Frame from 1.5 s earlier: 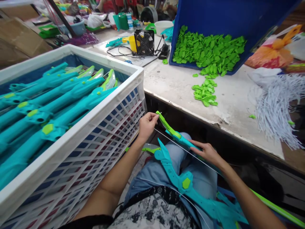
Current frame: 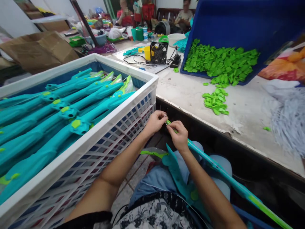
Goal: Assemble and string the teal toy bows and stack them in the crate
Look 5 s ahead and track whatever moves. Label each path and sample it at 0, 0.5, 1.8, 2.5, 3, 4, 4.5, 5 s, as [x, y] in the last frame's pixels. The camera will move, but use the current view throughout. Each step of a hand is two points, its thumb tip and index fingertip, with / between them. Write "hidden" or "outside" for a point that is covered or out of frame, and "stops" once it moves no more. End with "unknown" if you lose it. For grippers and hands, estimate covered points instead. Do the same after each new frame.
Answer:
teal and green toy bow: [218, 168] [218, 169] [218, 172] [212, 172] stops
teal and green toy bow: [192, 194] [192, 194] [192, 194] [175, 157] [175, 159] [177, 161] outside outside
left hand: [169, 117]/[168, 117] [171, 119]/[168, 121] [168, 130]/[169, 127] [156, 186]/[157, 182] [167, 181]/[168, 182] [161, 171]/[158, 175] [150, 153]/[148, 152] [154, 147]/[153, 147]
right hand: [168, 126]/[166, 128] [170, 119]/[167, 116] [175, 127]/[173, 128] [150, 154]/[149, 149] [151, 153]/[150, 151] [152, 155]/[150, 148] [160, 162]/[157, 153] [160, 161]/[158, 152]

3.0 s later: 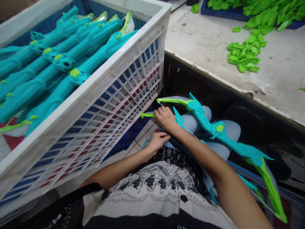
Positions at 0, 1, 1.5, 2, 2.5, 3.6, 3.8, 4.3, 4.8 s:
teal and green toy bow: [180, 121] [182, 123] [197, 175] [198, 173] [199, 172] [192, 151] [196, 156] [196, 153] [201, 160]
left hand: [171, 137]/[172, 138] [166, 128]/[163, 131] [156, 106]/[155, 107] [161, 101]/[160, 103] [165, 99]/[163, 98] [170, 88]/[172, 92] [164, 84]/[163, 87] [167, 81]/[165, 85] [166, 86]/[167, 87]
right hand: [157, 115]/[156, 113] [157, 116]/[155, 110] [166, 119]/[163, 112] [166, 118]/[164, 112] [166, 118]/[164, 112] [169, 91]/[167, 93] [164, 92]/[162, 94] [169, 82]/[165, 82] [169, 85]/[163, 85]

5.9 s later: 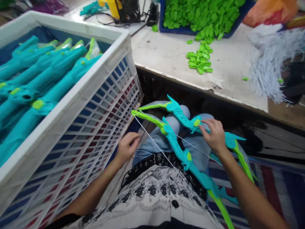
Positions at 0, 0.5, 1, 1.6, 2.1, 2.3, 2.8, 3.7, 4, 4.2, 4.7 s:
teal and green toy bow: [195, 124] [193, 123] [189, 117] [189, 117] [189, 117] [189, 117] [189, 117] [189, 117] [189, 117] [189, 117] [192, 118]
teal and green toy bow: [187, 158] [191, 164] [184, 153] [188, 148] [276, 126] [286, 123] [252, 63] hidden hidden hidden hidden
left hand: [141, 137]/[144, 133] [182, 154]/[184, 151] [173, 147]/[176, 143] [156, 137]/[164, 129] [169, 108]/[187, 81] [168, 102]/[199, 80] [131, 9]/[163, 14] [154, 39]/[133, 33] unknown
right hand: [196, 125]/[197, 120] [199, 128]/[196, 120] [227, 140]/[224, 134] [219, 180]/[220, 166] outside outside outside unknown

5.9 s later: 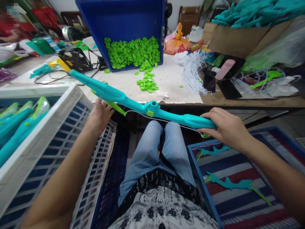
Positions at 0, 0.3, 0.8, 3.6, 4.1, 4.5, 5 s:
teal and green toy bow: [151, 109] [126, 64] [96, 102] hidden hidden hidden hidden
teal and green toy bow: [214, 151] [214, 151] hidden hidden [272, 137] outside [151, 131]
teal and green toy bow: [230, 184] [230, 184] hidden hidden [257, 158] [286, 151] [159, 139]
right hand: [198, 129]/[200, 119] [176, 112]/[184, 101] [139, 139]/[144, 128] unknown

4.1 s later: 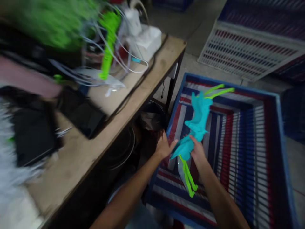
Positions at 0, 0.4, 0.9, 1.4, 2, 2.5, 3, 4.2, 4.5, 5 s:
teal and green toy bow: [194, 122] hidden outside outside outside outside outside outside outside outside
teal and green toy bow: [200, 127] hidden outside outside stops

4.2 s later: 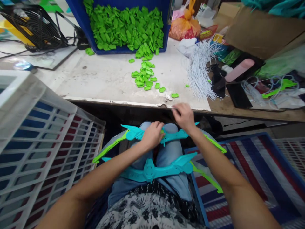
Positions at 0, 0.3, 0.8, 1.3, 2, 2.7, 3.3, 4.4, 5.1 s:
teal and green toy bow: [149, 170] [149, 170] [149, 170] [149, 170] [149, 170] [149, 170] hidden [163, 160] [163, 159]
small green plastic cap: [175, 95] [178, 92] [188, 96] [185, 99] [166, 139] hidden hidden hidden hidden
small green plastic cap: [163, 90] [163, 90] [163, 90] [163, 90] [163, 90] [163, 90] [174, 94] [162, 162] [163, 158]
left hand: [164, 136]/[164, 126] [161, 141]/[164, 131] [167, 133]/[162, 134] [168, 133]/[164, 134] stops
right hand: [170, 111]/[169, 108] [176, 94]/[176, 96] [185, 97]/[187, 94] [184, 97]/[184, 93] [167, 141]/[166, 137] [173, 119]/[171, 117] [170, 94]/[171, 92] [162, 165]/[163, 157] [164, 127]/[163, 127]

